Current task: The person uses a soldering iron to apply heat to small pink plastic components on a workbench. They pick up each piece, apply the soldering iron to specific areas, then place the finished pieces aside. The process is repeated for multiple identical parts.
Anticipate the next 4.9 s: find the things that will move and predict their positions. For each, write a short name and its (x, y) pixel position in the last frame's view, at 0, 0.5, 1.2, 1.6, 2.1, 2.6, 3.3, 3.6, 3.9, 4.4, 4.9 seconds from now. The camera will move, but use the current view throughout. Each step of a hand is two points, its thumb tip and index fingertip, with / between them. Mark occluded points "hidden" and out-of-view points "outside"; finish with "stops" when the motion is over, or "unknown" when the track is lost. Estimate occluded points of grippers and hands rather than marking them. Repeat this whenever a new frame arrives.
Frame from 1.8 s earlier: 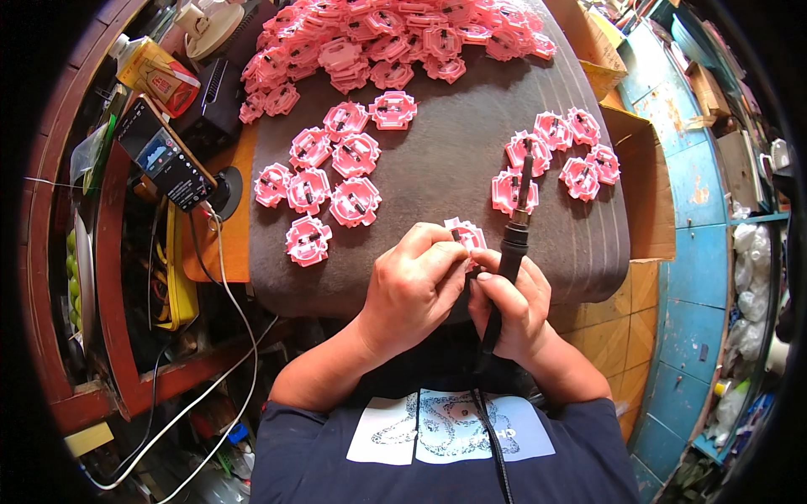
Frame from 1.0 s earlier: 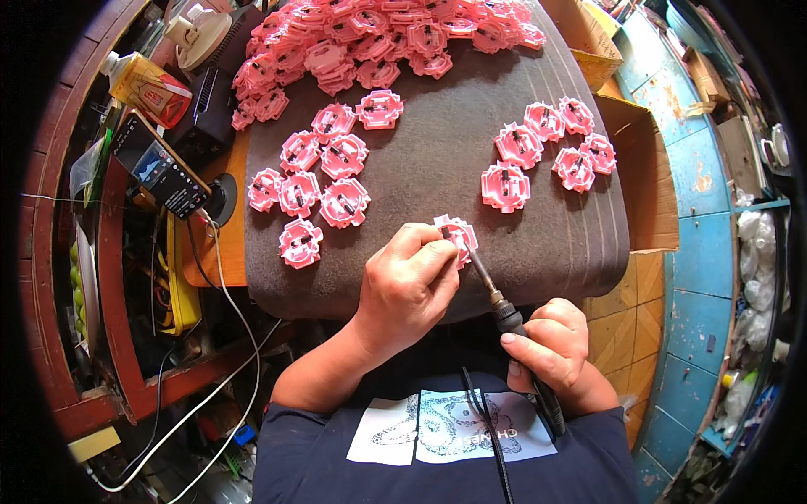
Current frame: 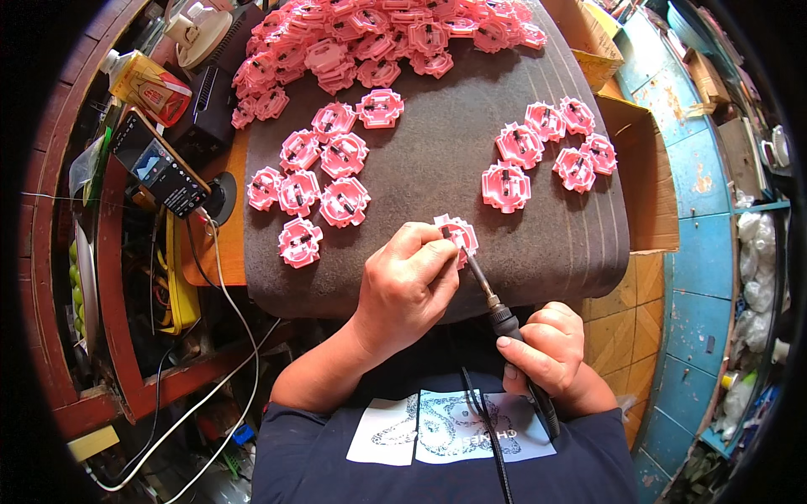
black soldering iron: (504, 321) (542, 286) (515, 201) (511, 203) (510, 205) (510, 205) (549, 170) (532, 220) (506, 218) (506, 214) (515, 221)
pink plastic component: (454, 239) (454, 239) (455, 239) (454, 239) (454, 239) (455, 239) (485, 190) stops
pink plastic component: (344, 202) (344, 202) (344, 202) (344, 202) (344, 202) (344, 202) (359, 205) (406, 233) (406, 232) (425, 245) (430, 245)
left hand: (451, 258)/(455, 251) (452, 260)/(454, 251) (455, 261)/(458, 249) (454, 262)/(457, 248) (455, 261)/(458, 247) (454, 260)/(458, 246) (363, 239)/(363, 214) (412, 270)/(407, 237) (408, 267)/(412, 238) (410, 277)/(417, 237) (440, 288)/(417, 234)
right hand: (496, 362)/(498, 340) (518, 322)/(531, 310) (468, 268)/(482, 219) (464, 271)/(479, 223) (463, 268)/(478, 224) (464, 268)/(477, 225) (497, 223)/(511, 176) (473, 276)/(493, 243) (455, 278)/(468, 246) (454, 279)/(469, 244) (459, 283)/(478, 251)

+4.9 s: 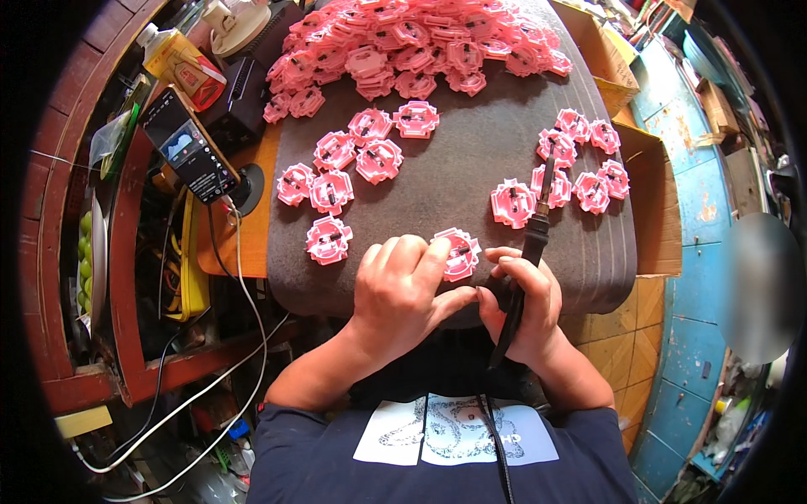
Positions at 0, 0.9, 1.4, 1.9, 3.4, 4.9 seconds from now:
black soldering iron: (536, 236) (511, 247) (507, 235) (525, 216) (526, 313) (516, 311)
left hand: (459, 295)/(443, 242) (439, 280)/(458, 257) (447, 281)/(463, 255) (462, 269)/(470, 253) (457, 267)/(457, 257) (459, 270)/(459, 256)
right hand: (479, 291)/(501, 261) (461, 292)/(464, 270) (473, 288)/(466, 256) (479, 268)/(493, 234) (522, 344)/(541, 315) (518, 337)/(529, 316)

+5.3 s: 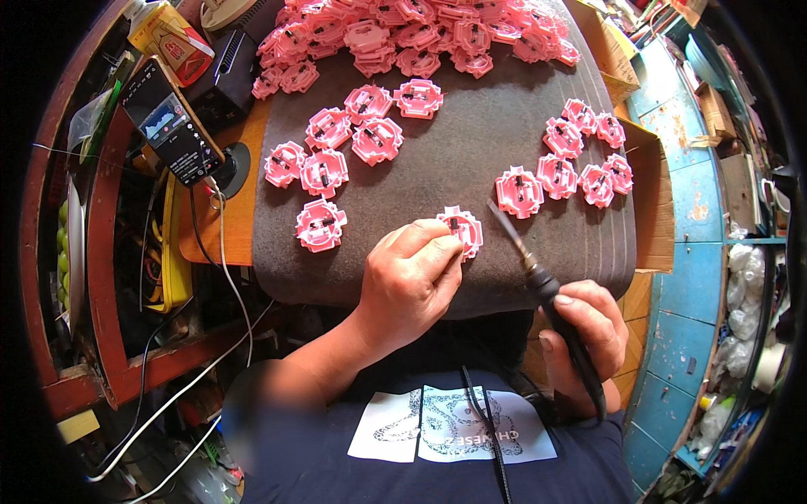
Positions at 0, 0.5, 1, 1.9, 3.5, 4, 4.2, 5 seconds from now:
black soldering iron: (543, 285) (527, 211) (505, 201) (506, 201) (466, 227) (483, 205) (499, 202) (490, 233)
pink plastic component: (459, 232) (459, 233) (460, 232) (457, 231) (507, 184) stops
pink plastic component: (320, 224) (320, 224) (320, 224) (320, 224) (434, 236) stops
left hand: (454, 256)/(458, 246) (452, 256)/(458, 244) (455, 256)/(461, 243) (456, 256)/(458, 240) (419, 280)/(440, 247) (436, 265)/(444, 246) (437, 259)/(444, 243) (433, 258)/(436, 244)
right hand: (532, 327)/(556, 298) (484, 272)/(496, 238) (468, 265)/(479, 219) (467, 263)/(481, 220) (441, 287)/(429, 262) (454, 263)/(460, 230) (459, 265)/(469, 235) (459, 303)/(475, 255)

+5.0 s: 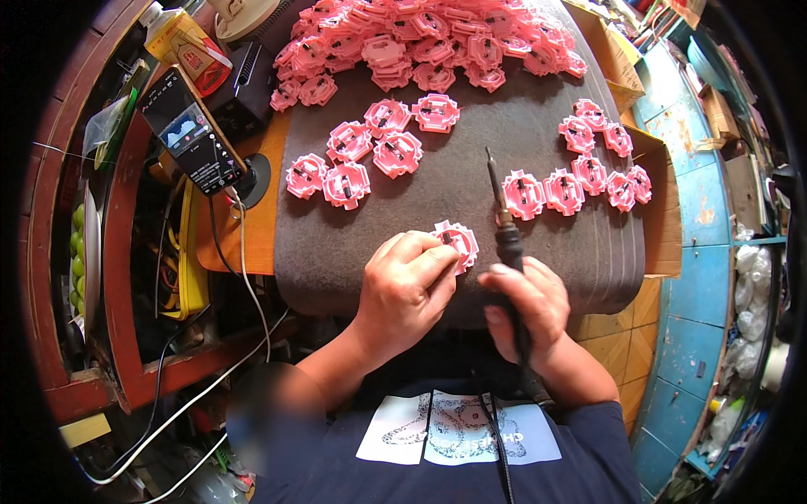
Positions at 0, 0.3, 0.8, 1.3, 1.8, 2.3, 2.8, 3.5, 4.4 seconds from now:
black soldering iron: (508, 242) (524, 290) (517, 314) (517, 314) (541, 282) (517, 206) (496, 205) stops
right hand: (478, 310)/(495, 263) (514, 374)/(535, 300) (520, 342)/(526, 323) (521, 345)/(525, 325) (529, 331)/(550, 299) (477, 282)/(488, 237) (464, 276)/(471, 226) (460, 274)/(479, 225) (459, 271)/(481, 220)

